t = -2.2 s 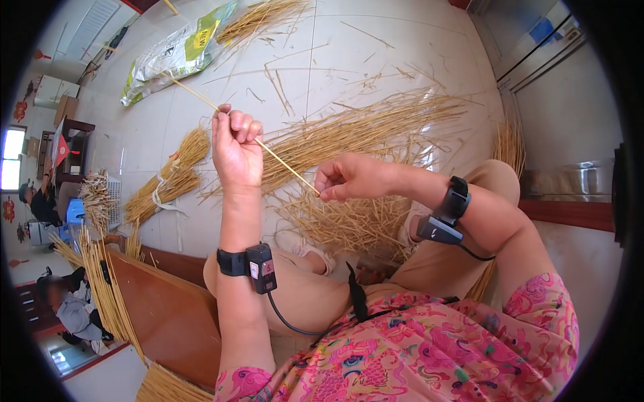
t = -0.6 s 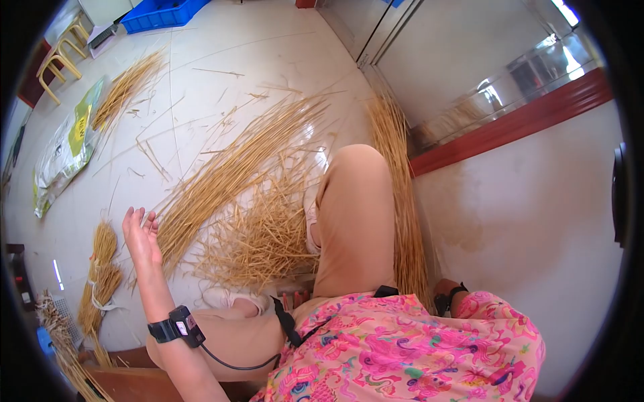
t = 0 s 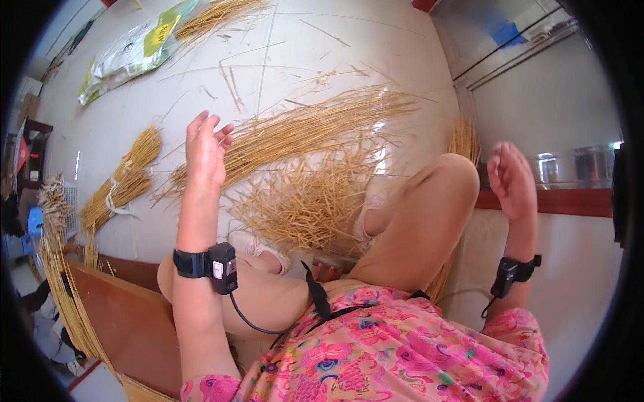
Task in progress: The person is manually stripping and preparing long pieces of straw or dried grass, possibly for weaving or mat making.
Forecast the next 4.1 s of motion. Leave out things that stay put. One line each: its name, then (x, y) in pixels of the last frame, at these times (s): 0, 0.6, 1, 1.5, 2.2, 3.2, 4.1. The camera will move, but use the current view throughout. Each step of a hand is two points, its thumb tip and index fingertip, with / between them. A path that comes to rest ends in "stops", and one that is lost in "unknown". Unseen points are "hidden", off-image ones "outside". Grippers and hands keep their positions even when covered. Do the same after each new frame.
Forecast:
long straw stalk: hidden hidden hidden hidden (270, 118) (245, 127) (339, 42)
left hand: (213, 114)/(208, 112) (175, 122)/(176, 116) (175, 132)/(176, 126) (172, 132)/(174, 126) (169, 132)/(170, 125) (161, 133)/(161, 129) (235, 126)/(241, 120)
right hand: (499, 150)/(490, 154) (304, 146)/(306, 148) (303, 113)/(300, 109) (296, 116)/(291, 113) (289, 115)/(288, 110) (258, 123)/(257, 120) (333, 41)/(328, 39)

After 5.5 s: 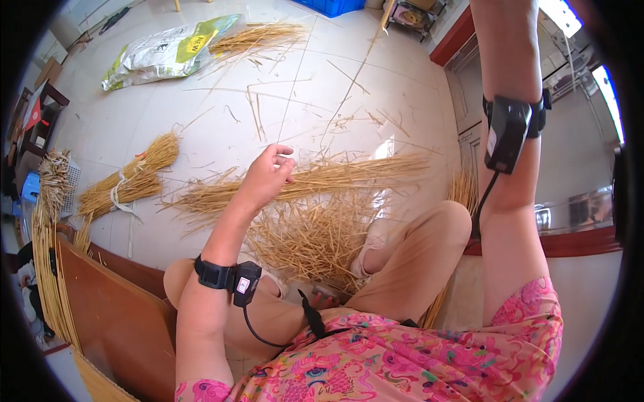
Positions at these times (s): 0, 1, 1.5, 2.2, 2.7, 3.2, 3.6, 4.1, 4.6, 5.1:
long straw stalk: hidden (309, 146) (286, 138) (313, 152) (344, 127) (338, 123) (348, 123) (362, 118) (354, 137) (346, 130)

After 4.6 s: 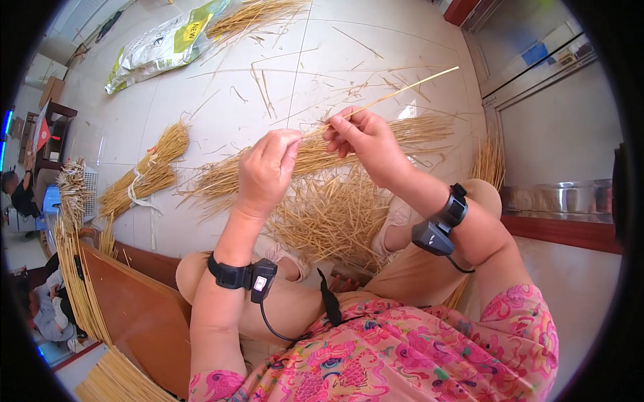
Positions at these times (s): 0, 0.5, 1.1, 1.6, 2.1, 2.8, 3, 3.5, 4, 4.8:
long straw stalk: (354, 113) (347, 104) (345, 128) (218, 173) (309, 154) (310, 145) (297, 140) (258, 131) (273, 152) (272, 135)
left hand: (296, 140)/(294, 137) (201, 121)/(208, 123) (335, 168)/(320, 124) (195, 115)/(225, 106) (297, 168)/(311, 184) (308, 154)/(318, 161) (298, 145)/(312, 149) (261, 127)/(278, 133) (271, 129)/(290, 126) (275, 142)/(296, 148)
right hand: (336, 116)/(330, 124) (371, 89)/(363, 97) (314, 170)/(312, 172) (338, 209)/(334, 206) (338, 102)/(324, 103) (323, 139)/(328, 141) (316, 164)/(324, 160) (317, 220)/(327, 212) (308, 216)/(296, 190) (346, 159)/(353, 152)

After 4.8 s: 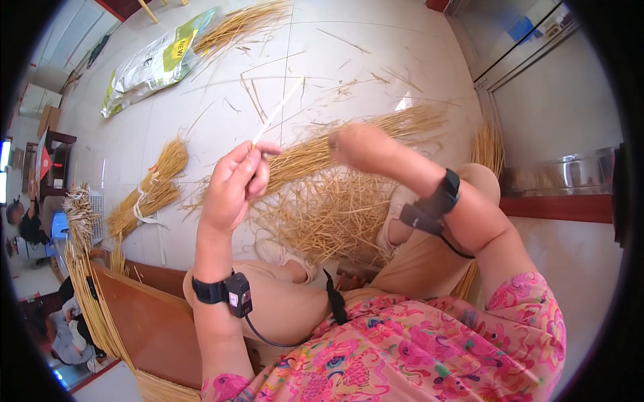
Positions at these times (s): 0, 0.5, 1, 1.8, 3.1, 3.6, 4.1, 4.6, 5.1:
long straw stalk: (254, 143) (230, 155) (180, 103) (220, 93) (256, 129) (285, 106) (233, 122) (250, 110) (226, 133)
left hand: (256, 149)/(278, 152) (199, 183)/(231, 191) (117, 182)/(137, 188) (124, 160)/(137, 159) (169, 138)/(172, 129) (139, 150)/(143, 140) (172, 133)/(173, 130) (214, 117)/(217, 113) (273, 135)/(274, 136)
right hand: (335, 157)/(341, 150) (325, 108)/(324, 105) (335, 82)/(334, 78) (405, 53)/(408, 51) (323, 137)/(325, 137) (383, 100)/(379, 97) (450, 124)/(442, 119) (446, 128)/(435, 104) (288, 140)/(290, 137)

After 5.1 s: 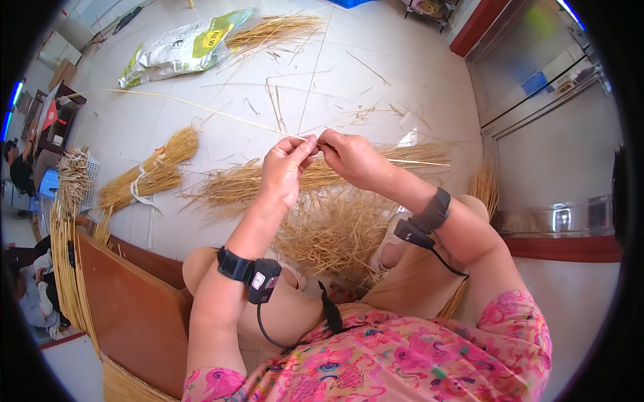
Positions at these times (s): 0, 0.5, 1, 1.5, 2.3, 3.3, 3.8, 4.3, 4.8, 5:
long straw stalk: (267, 128) (292, 128) (309, 105) (496, 106) (600, 249) (493, 230) hidden hidden hidden hidden
left hand: (311, 140)/(311, 142) (291, 128)/(301, 138) (296, 109)/(292, 130) (330, 213)/(324, 218) (330, 211)/(329, 195) (326, 214)/(324, 201) (325, 213)/(323, 199) (303, 217)/(302, 210) (287, 201)/(286, 200) (276, 176)/(275, 176)
right hand: (324, 148)/(325, 146) (323, 146)/(327, 147) (348, 107)/(349, 110) (526, 61)/(524, 52) unknown

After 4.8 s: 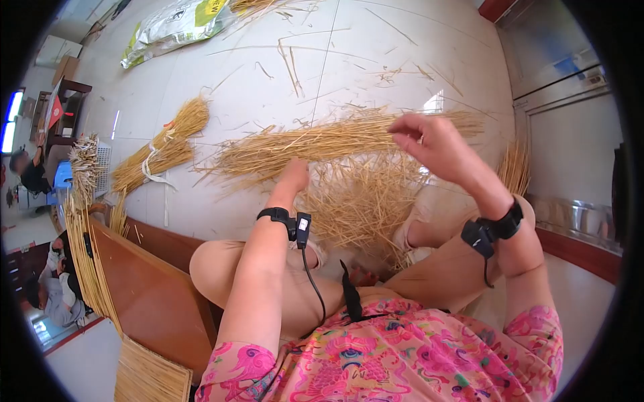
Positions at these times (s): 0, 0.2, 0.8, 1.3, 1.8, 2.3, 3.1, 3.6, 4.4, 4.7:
long straw stalk: hidden hidden hidden hidden (414, 101) (403, 57) (463, 54) (449, 50) (445, 69) (457, 71)
left hand: (306, 172)/(305, 171) (294, 145)/(292, 145) (291, 143)/(293, 142) (317, 139)/(315, 136) (310, 129)/(309, 126) (312, 134)/(311, 128) (308, 131)/(299, 110) (285, 101)/(264, 69) (262, 86)/(273, 91) (206, 87)/(217, 90)
right hand: (402, 138)/(399, 132) (397, 141)/(398, 135) (407, 121)/(406, 112) (404, 120)/(408, 114) (425, 106)/(428, 103) (394, 100)/(387, 93) (440, 53)/(427, 57) (497, 46)/(483, 47) (510, 52)/(500, 56) (525, 59)/(516, 61)

